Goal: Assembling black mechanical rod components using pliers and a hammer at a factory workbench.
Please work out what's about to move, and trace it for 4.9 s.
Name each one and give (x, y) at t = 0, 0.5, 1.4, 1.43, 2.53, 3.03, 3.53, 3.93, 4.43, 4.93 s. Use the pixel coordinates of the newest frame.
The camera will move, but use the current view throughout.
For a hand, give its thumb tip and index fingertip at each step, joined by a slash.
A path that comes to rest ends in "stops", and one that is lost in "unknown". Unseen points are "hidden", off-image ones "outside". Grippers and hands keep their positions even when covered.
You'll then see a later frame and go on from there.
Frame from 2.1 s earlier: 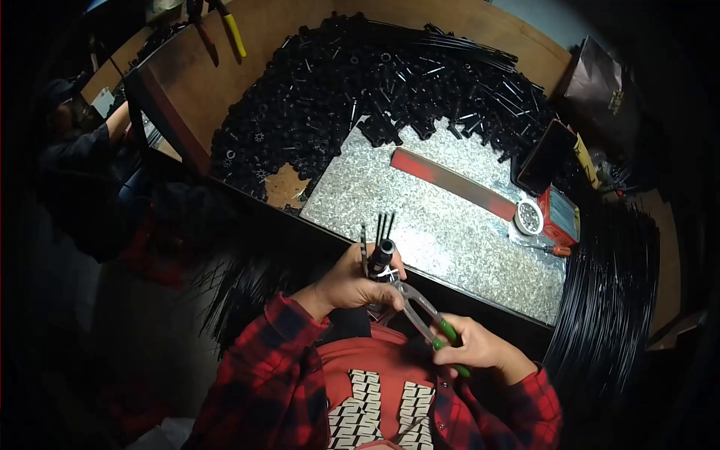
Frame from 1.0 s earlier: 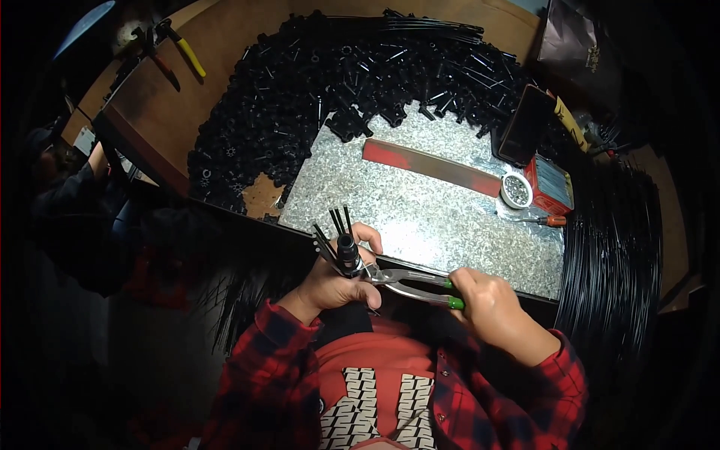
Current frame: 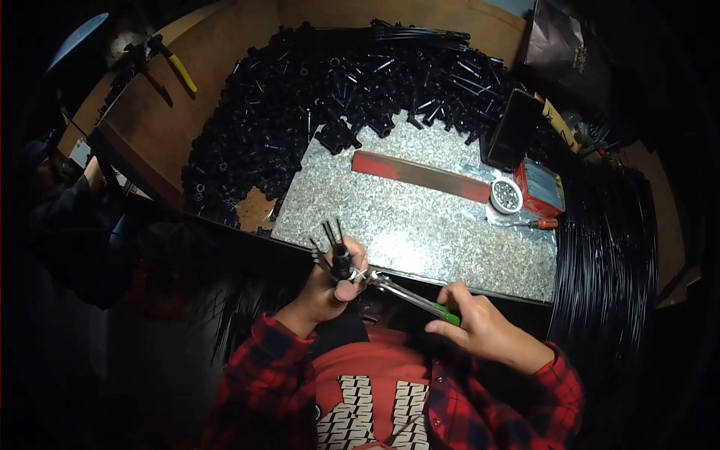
green-handled pincer pliers: (414, 298) (432, 269) (415, 326) (416, 336) (428, 330) (427, 304) (419, 303) (482, 217) (476, 179) (471, 163)
black umbrella rib assembly: (340, 262) (322, 259) (346, 290) (351, 291) (368, 284) (368, 283) (357, 273) (330, 272) (342, 288) (333, 282)
left hand: (350, 292)/(354, 265) (346, 301)/(345, 277) (365, 336)/(370, 283) (369, 338)/(376, 288) (384, 322)/(393, 294) (393, 325)/(392, 285) (386, 317)/(386, 276) (375, 299)/(366, 257) (374, 308)/(365, 252) (369, 302)/(360, 250)
right hand: (430, 329)/(449, 307) (463, 268)/(479, 258) (442, 363)/(454, 348) (443, 371)/(451, 355) (450, 357)/(445, 353) (461, 325)/(442, 291) (430, 316)/(439, 309) (500, 239)/(501, 234) (506, 197)/(502, 196) (500, 185)/(500, 181)

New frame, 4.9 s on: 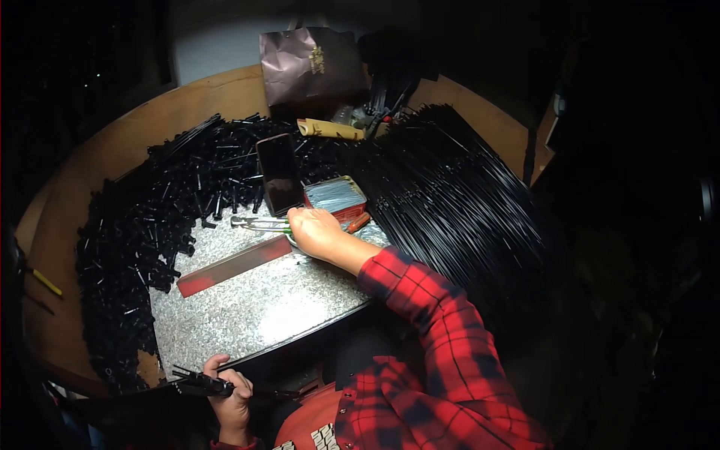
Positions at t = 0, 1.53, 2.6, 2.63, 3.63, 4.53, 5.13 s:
green-handled pincer pliers: (270, 225) (261, 306) (251, 312) stops
black umbrella rib assembly: (219, 387) (239, 366) (233, 387) (233, 387) (247, 393) (196, 367) (180, 354)
bundle of long black rods: (174, 144) (174, 144) (174, 144) (173, 155) (159, 122) (292, 44) (630, 268)
left hand: (248, 386)/(225, 352) (263, 351)/(259, 350) (242, 373)/(240, 374) (238, 370)/(236, 371) (254, 378)/(252, 378) (220, 355)/(216, 356) (205, 345)/(213, 350)
right hand: (303, 225)/(302, 221) (262, 342)/(272, 352) (217, 161)/(201, 142) (217, 146)/(202, 130) (203, 80)/(203, 78) (437, 51)/(435, 39) (620, 291)/(629, 282)

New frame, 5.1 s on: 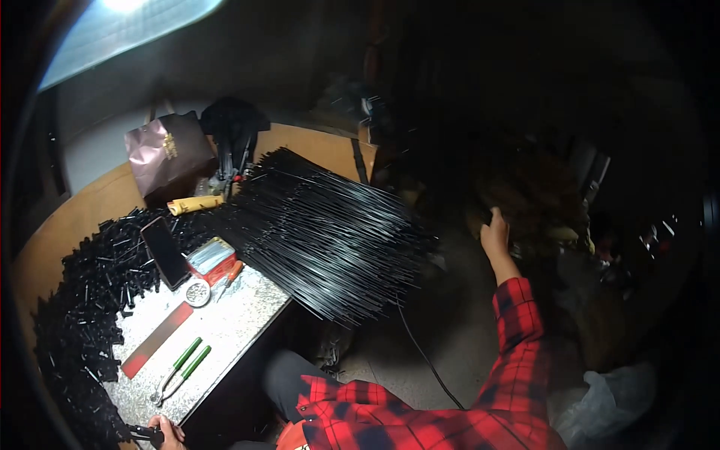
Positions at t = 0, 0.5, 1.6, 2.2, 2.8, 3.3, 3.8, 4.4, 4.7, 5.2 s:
black umbrella rib assembly: (148, 434) (143, 432) (145, 432) (146, 435) (147, 435) (147, 435) (145, 434) outside outside outside
bundle of long black rods: (481, 197) (518, 211) (518, 191) (512, 181) (506, 200) (505, 198) (511, 200) hidden hidden hidden
left hand: (163, 419)/(171, 422) (155, 414)/(159, 419) (158, 416)/(159, 416) (159, 418)/(161, 419) (160, 418)/(162, 420) (160, 417)/(162, 420) (159, 417)/(160, 418) (180, 427)/(184, 433) (203, 431)/(203, 433) (205, 433)/(210, 436)
right hand: (488, 220)/(493, 209) (544, 244)/(547, 243) (543, 218)/(544, 219) (538, 211)/(539, 213) (530, 219)/(537, 217) (529, 221)/(541, 216) (527, 211)/(532, 198) (376, 213)/(369, 206) (233, 406)/(214, 400) unknown

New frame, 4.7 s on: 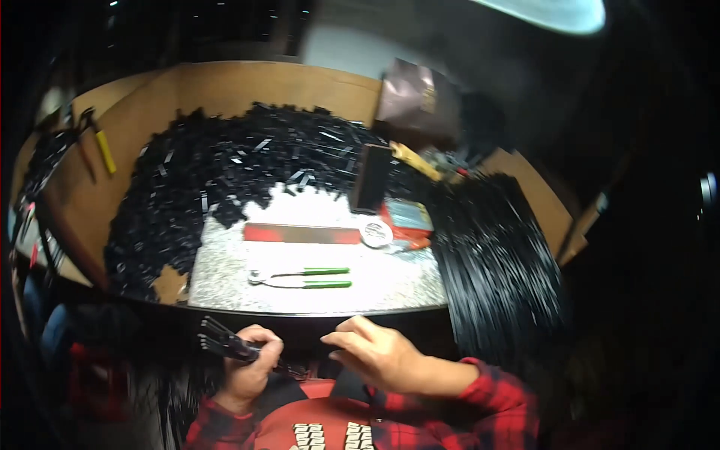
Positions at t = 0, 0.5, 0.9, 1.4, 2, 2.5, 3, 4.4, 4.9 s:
green-handled pincer pliers: (297, 278) (297, 278) (297, 278) (297, 278) (297, 278) (297, 278) (297, 278) (297, 348) (301, 343)
black umbrella rib assembly: (236, 346) (240, 349) (244, 346) (247, 337) (259, 347) (260, 348) (226, 350) (231, 345) (241, 346)
left hand: (276, 342)/(274, 344) (271, 343)/(274, 349) (275, 337)/(280, 339) (286, 348)/(258, 307) (291, 360)/(282, 344) (291, 364)/(277, 324) (262, 370)/(255, 318) (262, 362)/(271, 332) (276, 363)/(278, 332)

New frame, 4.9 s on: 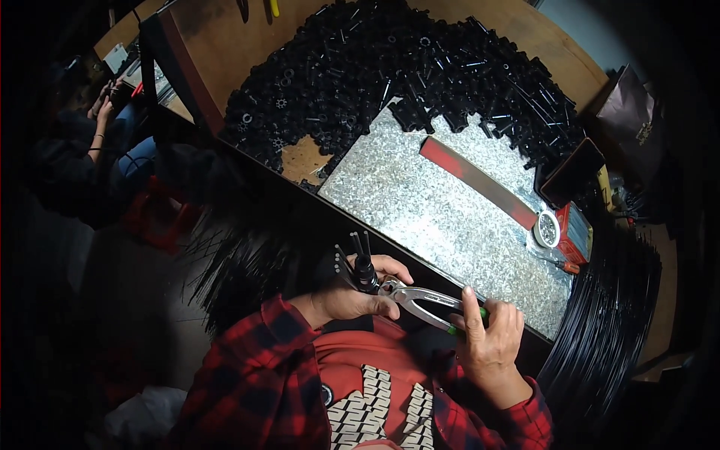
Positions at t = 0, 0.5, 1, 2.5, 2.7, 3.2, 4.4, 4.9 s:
green-handled pincer pliers: (430, 307) (430, 310) (436, 316) (496, 273) stops
black umbrella rib assembly: (362, 273) (367, 278) (361, 276) (383, 270) (396, 296) (527, 308) (503, 272) (511, 265)
left hand: (395, 320)/(412, 279) (400, 327)/(413, 282) (390, 328)/(406, 276) (235, 169)/(304, 175) (236, 176)/(299, 185) (403, 303)/(420, 319) (534, 256)/(539, 234) (531, 236)/(538, 225)
right hand: (463, 318)/(467, 287) (466, 320)/(468, 290) (472, 326)/(471, 295) (375, 369)/(372, 338) (384, 347)/(399, 296) (464, 313)/(472, 310) (484, 270)/(495, 272) (502, 254)/(513, 253)

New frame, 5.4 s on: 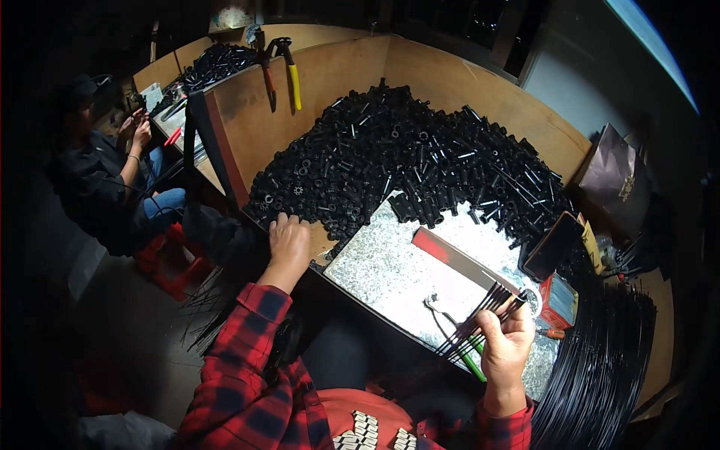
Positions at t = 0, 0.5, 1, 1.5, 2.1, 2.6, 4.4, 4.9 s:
black umbrella rib assembly: (478, 321) (484, 325) (482, 328) (473, 320) (460, 314) (458, 319) (435, 360) (443, 326)
small black plastic cap: hidden (370, 230) (384, 234) (452, 255) (475, 276) (474, 284) (454, 343) (455, 288)
left hand: (303, 232)/(303, 230) (350, 219)/(352, 216) (381, 238)/(384, 230) (436, 253)/(448, 240) (456, 281)/(474, 259) (459, 285)/(476, 269) (444, 348)/(463, 335) (445, 304)/(443, 272)
right hand: (482, 314)/(493, 302) (483, 316)/(498, 312) (484, 318)/(498, 315) (470, 314)/(479, 311) (455, 309)/(465, 303) (454, 309)/(460, 306) (433, 363)/(413, 353) (429, 322)/(428, 317)

